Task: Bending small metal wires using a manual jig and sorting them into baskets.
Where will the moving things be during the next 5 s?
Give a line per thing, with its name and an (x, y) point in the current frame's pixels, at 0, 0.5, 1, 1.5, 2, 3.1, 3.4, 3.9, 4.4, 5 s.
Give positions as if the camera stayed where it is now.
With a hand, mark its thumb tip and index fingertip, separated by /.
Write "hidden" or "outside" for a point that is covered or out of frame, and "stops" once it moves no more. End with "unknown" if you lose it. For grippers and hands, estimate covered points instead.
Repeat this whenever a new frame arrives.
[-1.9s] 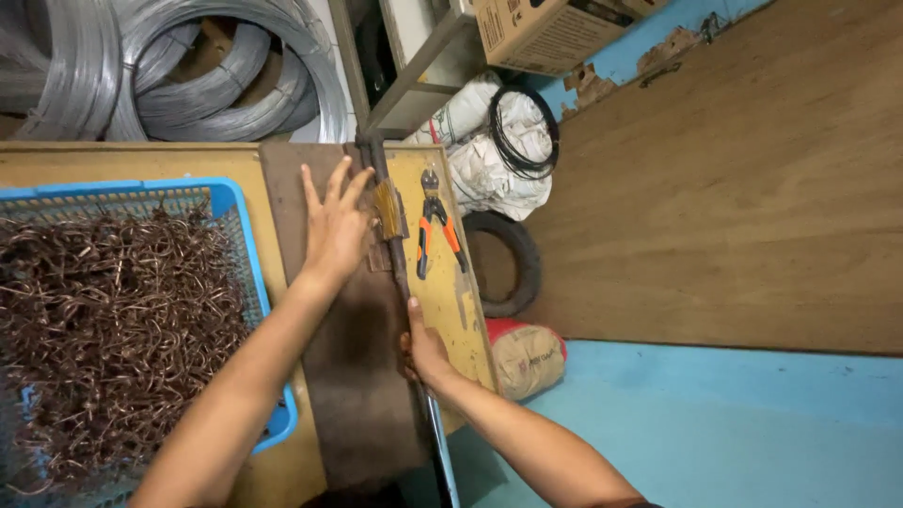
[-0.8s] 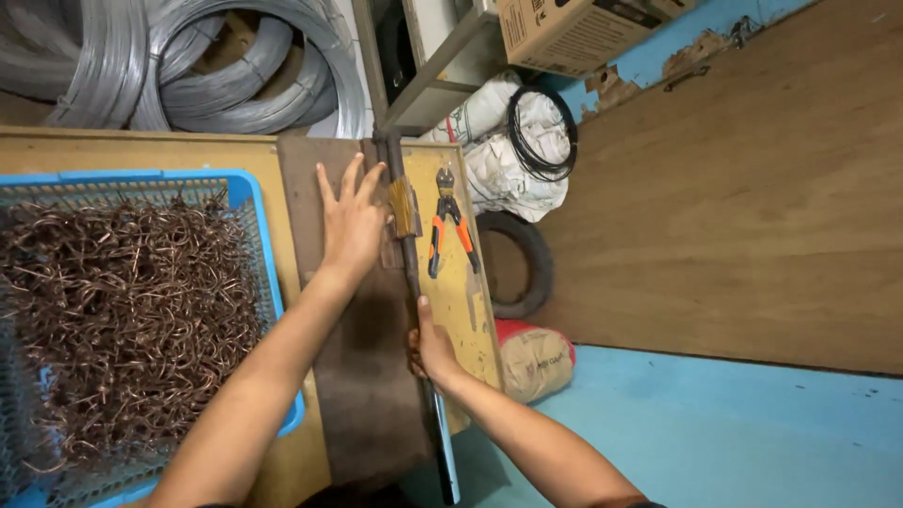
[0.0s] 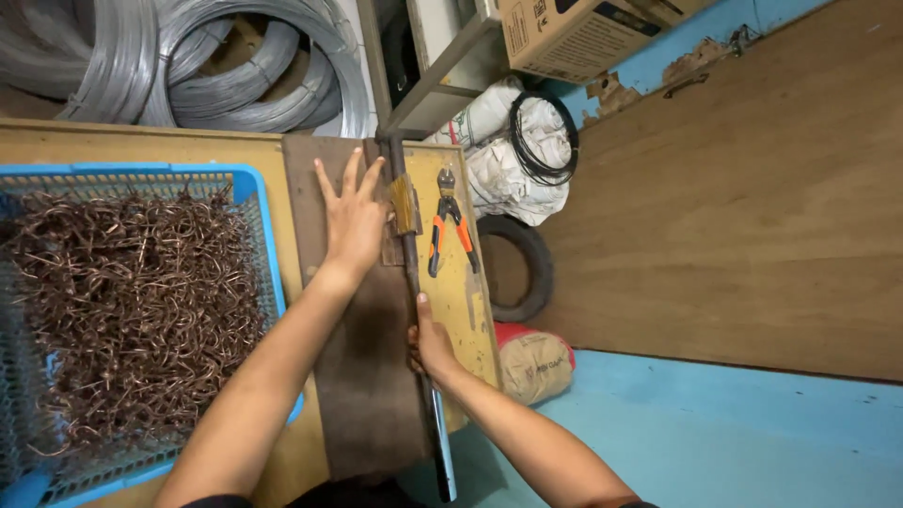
long metal jig lever: (419, 317) (418, 319) (418, 329) (439, 336) (443, 334) (448, 328) (449, 331) (414, 325) (411, 331) (408, 322)
short copper wire pieces: hidden hidden (388, 222) (390, 220) (388, 236) (391, 238) (390, 249) (370, 248) (372, 253) (183, 320)
left hand: (392, 211)/(389, 216) (388, 217)/(386, 220) (389, 225)/(386, 220) (387, 222)/(386, 218) (385, 240)/(382, 233) (383, 245)/(385, 237) (381, 256)/(380, 248) (355, 256)/(354, 252) (354, 262)/(355, 256) (153, 346)/(152, 336)
right hand: (423, 298)/(411, 343) (421, 299)/(409, 341) (407, 324)/(423, 326) (423, 314)/(435, 316) (426, 308)/(434, 311) (430, 301)/(437, 307) (430, 301)/(438, 309) (403, 319)/(413, 320) (406, 301)/(422, 292) (208, 308)/(216, 298)

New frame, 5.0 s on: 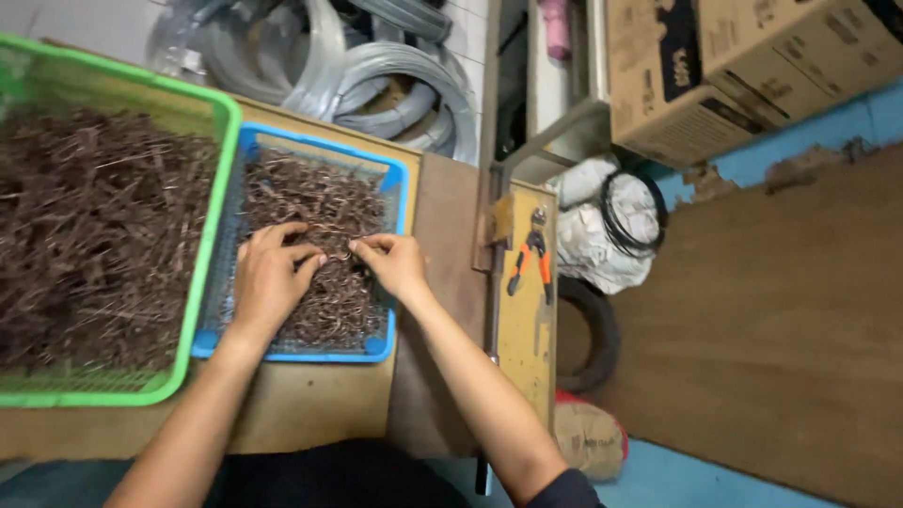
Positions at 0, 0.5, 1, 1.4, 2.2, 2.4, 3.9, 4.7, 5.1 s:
long metal jig lever: (494, 319) (494, 319) (494, 319) (494, 319) (494, 319) (494, 319) (530, 318) (541, 316) (537, 315)
short copper wire pieces: hidden hidden hidden hidden (117, 239) (216, 245) (475, 223) (472, 233) (485, 232)
left hand: (317, 265)/(319, 258) (287, 255)/(287, 249) (79, 288)/(50, 269) (51, 280)/(40, 264) (81, 252)/(66, 237) (185, 262)/(189, 251) (460, 225)/(462, 220) (462, 233)/(463, 230) (474, 235)/(476, 234)
right hand: (356, 250)/(361, 246) (341, 223)/(345, 224) (97, 237)/(71, 226) (111, 233)/(108, 221) (154, 227)/(151, 220) (243, 240)/(240, 237) (521, 313)/(536, 319) stops

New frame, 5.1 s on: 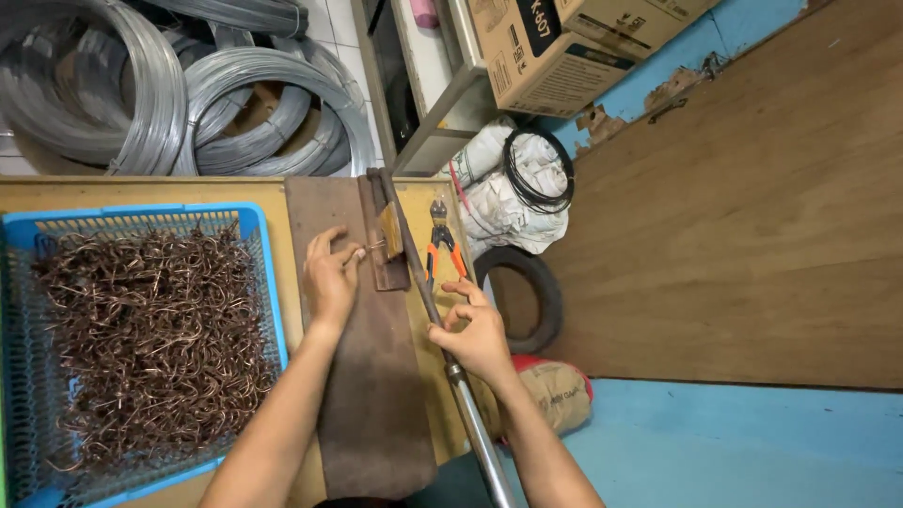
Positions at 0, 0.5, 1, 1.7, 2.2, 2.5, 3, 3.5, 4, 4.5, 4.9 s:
long metal jig lever: (440, 336) (428, 344) (425, 347) (426, 347) (426, 339) (424, 336) (425, 332) (421, 332) (416, 330) (417, 334) (426, 331)
short copper wire pieces: (374, 247) (379, 242) (385, 240) (388, 239) (390, 238) (389, 236) (389, 235) (387, 234) hidden hidden hidden
left hand: (363, 254)/(364, 252) (372, 247)/(373, 246) (378, 241)/(377, 239) (381, 239)/(380, 236) (383, 239)/(383, 236) (384, 238)/(385, 233) (385, 238)/(385, 235) (385, 234)/(385, 236) (382, 231)/(386, 220) (388, 235)/(385, 225) (390, 230)/(389, 222)
right hand: (429, 333)/(446, 333) (415, 341)/(433, 341) (410, 343)/(428, 343) (423, 326)/(409, 351) (429, 301)/(416, 359) (427, 300)/(419, 350) (427, 296)/(419, 349) (423, 302)/(416, 345) (420, 312)/(409, 359) (418, 312)/(407, 356) (426, 310)/(416, 356)

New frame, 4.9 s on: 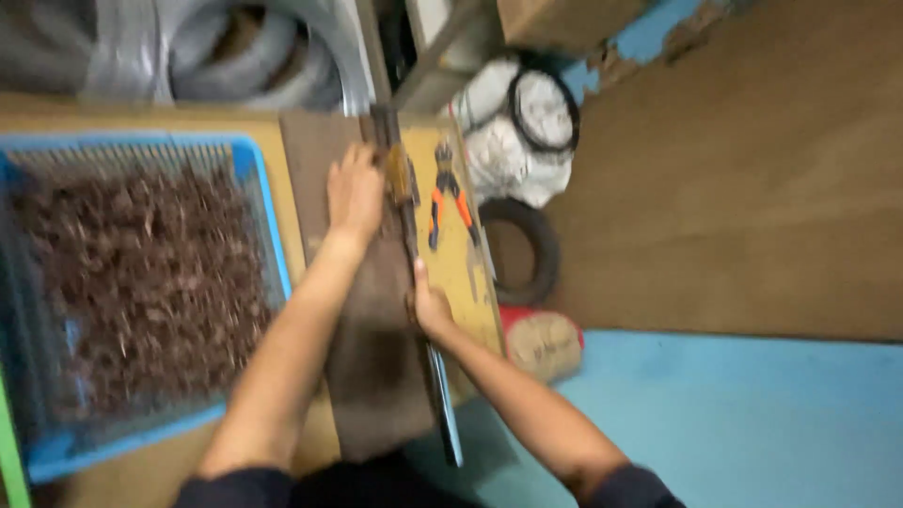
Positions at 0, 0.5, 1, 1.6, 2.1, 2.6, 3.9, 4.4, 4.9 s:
long metal jig lever: (419, 286) (417, 285) (414, 287) (412, 305) (433, 299) (454, 269) (413, 297) (408, 287) (408, 295)
short copper wire pieces: hidden hidden hidden hidden (375, 199) (377, 198) (369, 237) (371, 245) (315, 287)
left hand: (381, 179)/(379, 171) (380, 179)/(378, 173) (378, 184)/(373, 175) (375, 195)/(368, 188) (373, 201)/(372, 194) (373, 200)/(375, 190) (352, 244)/(350, 237) (357, 251)/(357, 246) (302, 298)/(303, 291)
right hand: (420, 264)/(409, 312) (416, 266)/(406, 311) (416, 266)/(405, 310) (399, 298)/(423, 307) (417, 277)/(436, 288) (436, 249)/(449, 257) (402, 282)/(415, 288) (397, 284)/(411, 284) (329, 270)/(325, 254)

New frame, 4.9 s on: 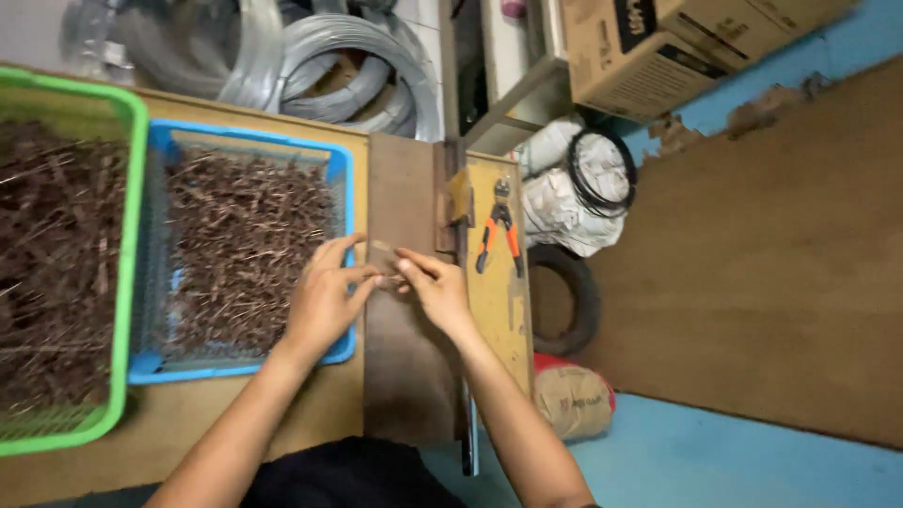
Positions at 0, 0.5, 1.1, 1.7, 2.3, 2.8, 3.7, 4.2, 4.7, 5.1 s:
long metal jig lever: (466, 309) (466, 309) (466, 309) (466, 309) (466, 309) (466, 309) (479, 311) (493, 303) (486, 310) (470, 311)
short copper wire pieces: hidden hidden hidden hidden (246, 235) (424, 204) (429, 212) (435, 219) (444, 216) (446, 212)
left hand: (378, 284)/(379, 278) (298, 270)/(293, 263) (39, 319)/(31, 321) outside (218, 254)/(221, 244) (403, 210)/(403, 208) (413, 216)/(413, 211) (426, 222)/(427, 217) (441, 217)/(441, 212) (443, 211)/(442, 211)
right hand: (401, 267)/(400, 253) (303, 254)/(303, 244) (37, 293)/(23, 269) (27, 229)/(25, 220) (273, 219)/(275, 205) (453, 249)/(464, 231) (466, 280)/(485, 291) (475, 264)/(489, 273) (471, 269)/(483, 278) (462, 277)/(471, 283)

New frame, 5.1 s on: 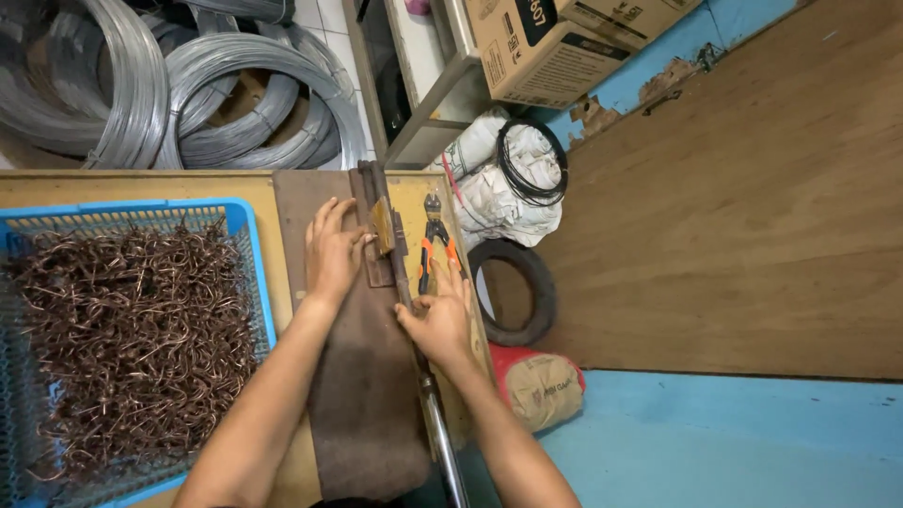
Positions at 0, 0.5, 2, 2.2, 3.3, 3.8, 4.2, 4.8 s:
long metal jig lever: (415, 341) (415, 343) (415, 330) (415, 329) (412, 324) (409, 325) (411, 328) (409, 341)
right hand: (399, 307)/(412, 311) (401, 309)/(410, 312) (418, 288)/(410, 339) (415, 291)/(406, 341) (412, 294)/(396, 346) (412, 292)/(402, 346) (410, 299)/(395, 349) (396, 333)/(416, 333)

